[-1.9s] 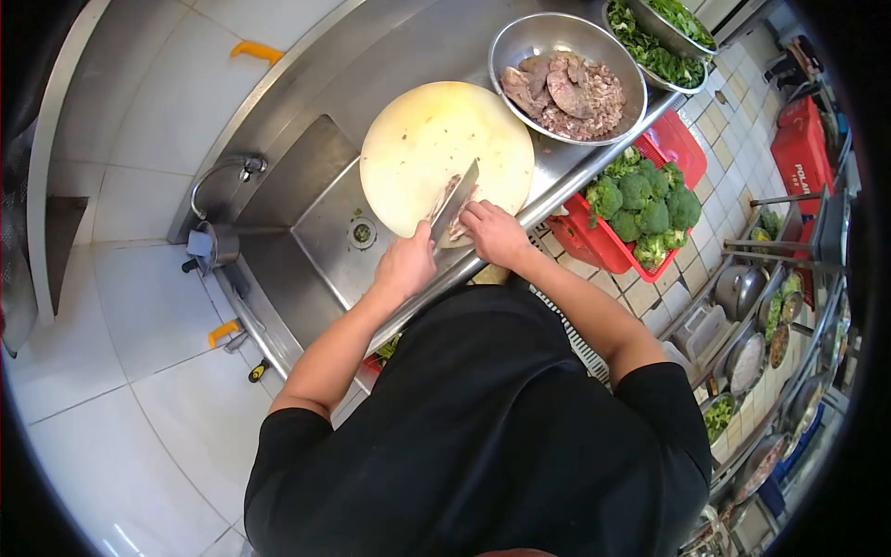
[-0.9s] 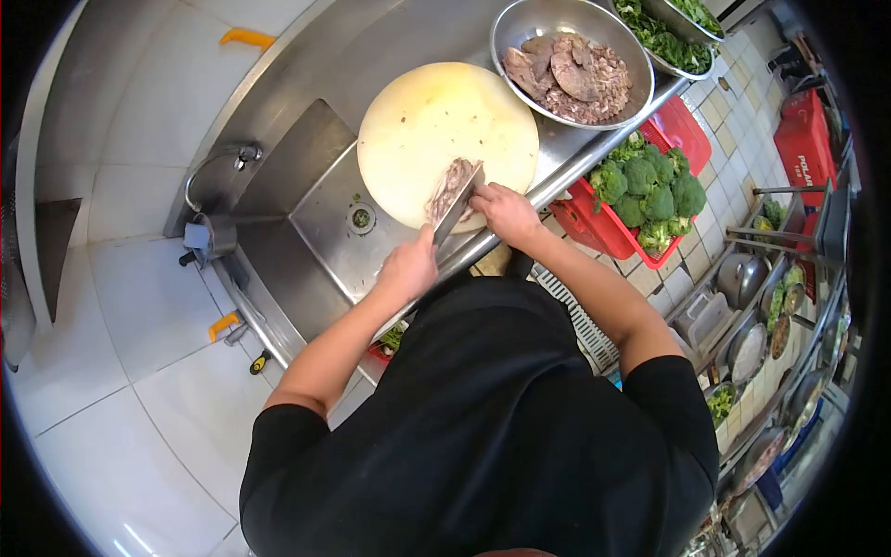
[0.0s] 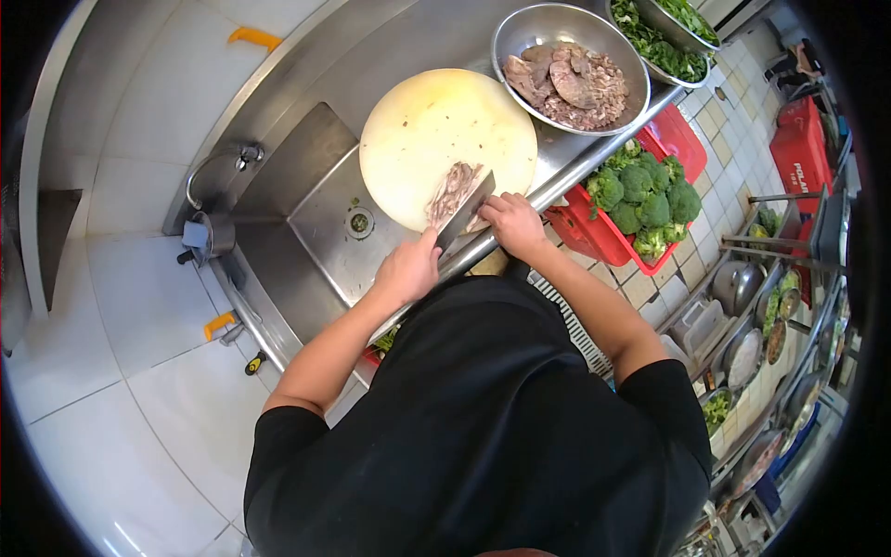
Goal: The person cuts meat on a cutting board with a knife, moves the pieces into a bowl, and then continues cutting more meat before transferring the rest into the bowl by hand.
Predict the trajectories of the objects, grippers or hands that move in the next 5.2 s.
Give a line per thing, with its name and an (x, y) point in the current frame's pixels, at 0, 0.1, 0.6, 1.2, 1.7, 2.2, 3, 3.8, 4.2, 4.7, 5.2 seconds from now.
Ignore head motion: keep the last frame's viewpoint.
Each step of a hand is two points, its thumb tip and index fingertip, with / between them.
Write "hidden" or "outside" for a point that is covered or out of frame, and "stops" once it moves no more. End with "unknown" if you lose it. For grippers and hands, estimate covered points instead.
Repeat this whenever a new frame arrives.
steel cleaver with wooden handle: (465, 212) (461, 219) (473, 209) (386, 162) (371, 171) (376, 169) (379, 169) (391, 189) (411, 182) (417, 185) (427, 177)
portion of chopped meat: (454, 196) (454, 197) (455, 194) (451, 204) (436, 206) (457, 196) (436, 188) (439, 190) (440, 198) stops
left hand: (436, 251)/(429, 242) (433, 259)/(426, 250) (444, 253)/(436, 243) (375, 201)/(365, 197) (366, 210)/(359, 205) (372, 212)/(363, 206) (377, 217)/(368, 209) (384, 231)/(377, 226) (403, 232)/(395, 225) (408, 234)/(400, 228) (414, 229)/(407, 224)
right hand: (493, 221)/(484, 214) (494, 222)/(483, 215) (494, 221)/(483, 214) (476, 212)/(452, 175) (442, 222)/(430, 195) (458, 219)/(474, 158) (435, 205)/(435, 160) (432, 211)/(432, 168) (434, 189)/(434, 179) (437, 191)/(437, 185) (441, 194)/(441, 189)

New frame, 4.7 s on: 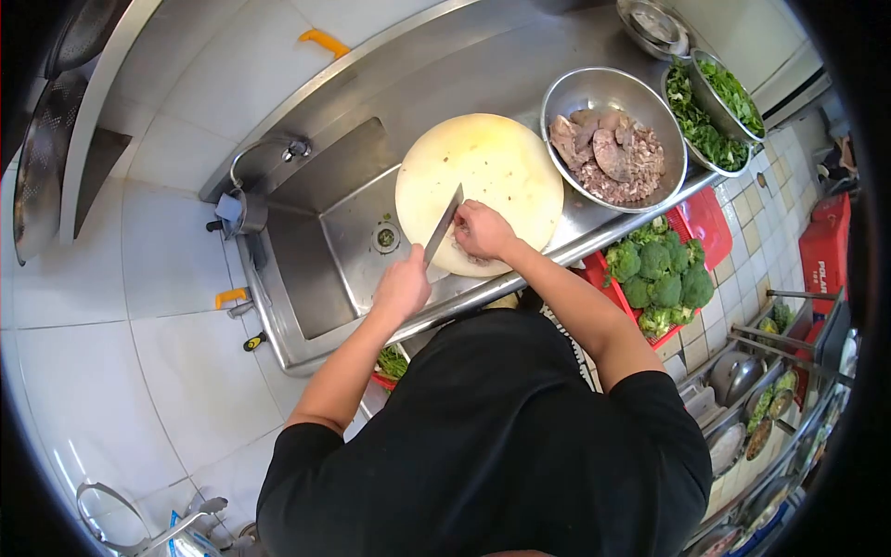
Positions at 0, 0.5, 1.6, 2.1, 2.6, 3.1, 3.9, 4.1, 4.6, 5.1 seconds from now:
steel cleaver with wooden handle: (443, 224) (454, 217) (464, 222) (459, 231) (463, 234) (467, 247) (485, 225) (486, 225) (484, 227) (483, 246)
left hand: (424, 267)/(418, 259) (431, 263)/(426, 256) (445, 262)/(437, 256) (437, 276)/(432, 267) (443, 275)/(435, 266) (449, 285)/(442, 278) (466, 266)/(457, 257) (468, 266)/(459, 257) (463, 268)/(455, 260) (466, 286)/(458, 278)
right hand: (461, 232)/(462, 226) (464, 236)/(465, 231) (468, 248)/(471, 229) (478, 248)/(476, 235) (482, 246)/(481, 238) (490, 246)/(488, 237) (487, 261)/(490, 240) (482, 260)/(489, 237) (491, 261)/(494, 245) (496, 256)/(496, 247)

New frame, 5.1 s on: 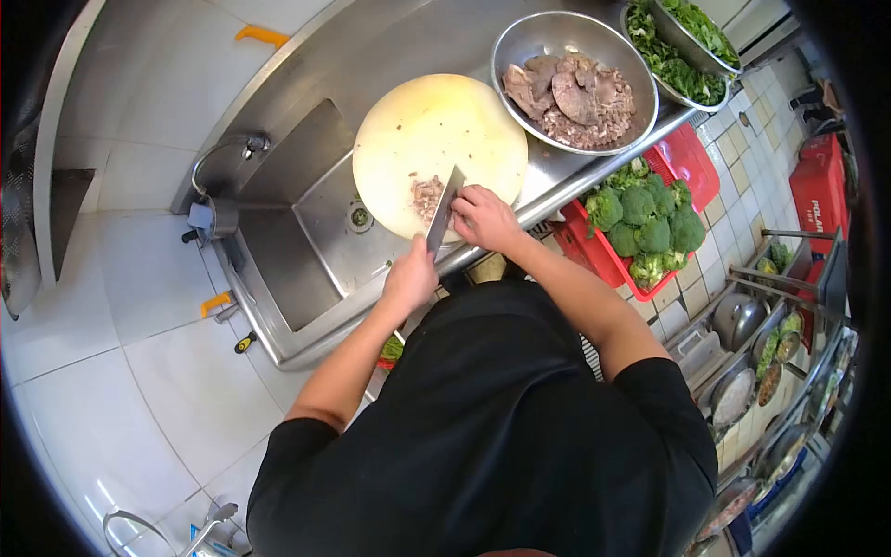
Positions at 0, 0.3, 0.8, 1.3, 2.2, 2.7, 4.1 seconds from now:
steel cleaver with wooden handle: (444, 210) (450, 185) (458, 190) (464, 191) (472, 203) (477, 190) (466, 215)
left hand: (431, 254)/(423, 247) (435, 228)/(425, 218) (442, 236)/(433, 229) (452, 239)/(441, 230) (458, 253)/(448, 247) (466, 237)/(455, 230) (455, 261)/(443, 253)
right hand: (460, 219)/(458, 209) (463, 214)/(464, 205) (467, 211)/(468, 205) (476, 212)/(473, 206) (495, 206)/(487, 201) stops

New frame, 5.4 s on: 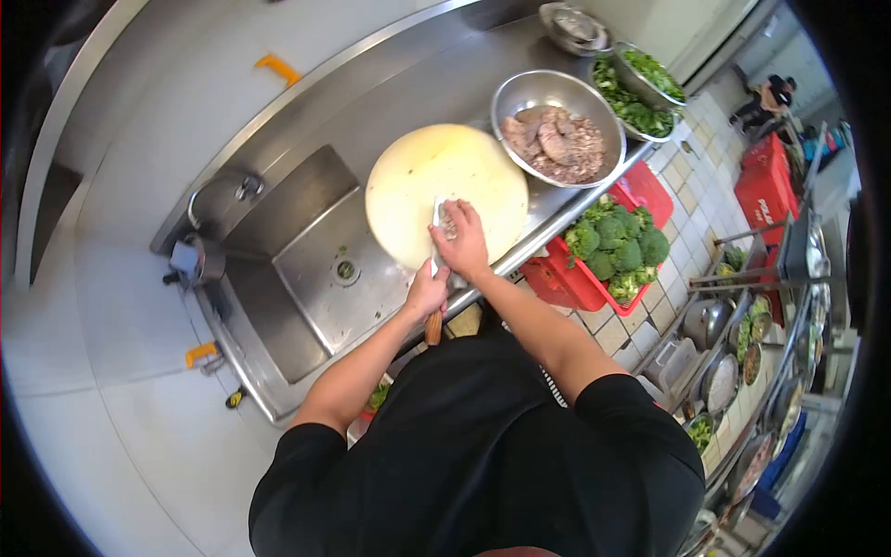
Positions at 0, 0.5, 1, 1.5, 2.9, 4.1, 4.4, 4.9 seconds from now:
steel cleaver with wooden handle: (439, 244) (503, 180) (586, 133) (460, 143) (415, 233) stops
portion of chopped meat: (448, 223) (513, 169) (597, 132) hidden hidden hidden hidden hidden
large oval slab of cooked meat: (555, 143) (555, 143) (555, 143) (555, 143) (555, 143) (568, 141) (573, 133) hidden
left hand: (448, 266)/(445, 263) (502, 227)/(501, 216) (585, 155)/(581, 144) (465, 176)/(459, 175) (408, 268)/(403, 263) stops
right hand: (432, 231)/(449, 203) (502, 170)/(523, 151) (597, 107)/(601, 101) (560, 137)/(565, 126) (577, 120)/(580, 109) (574, 120)/(571, 105) (579, 118)/(575, 100) (556, 139)/(563, 131)

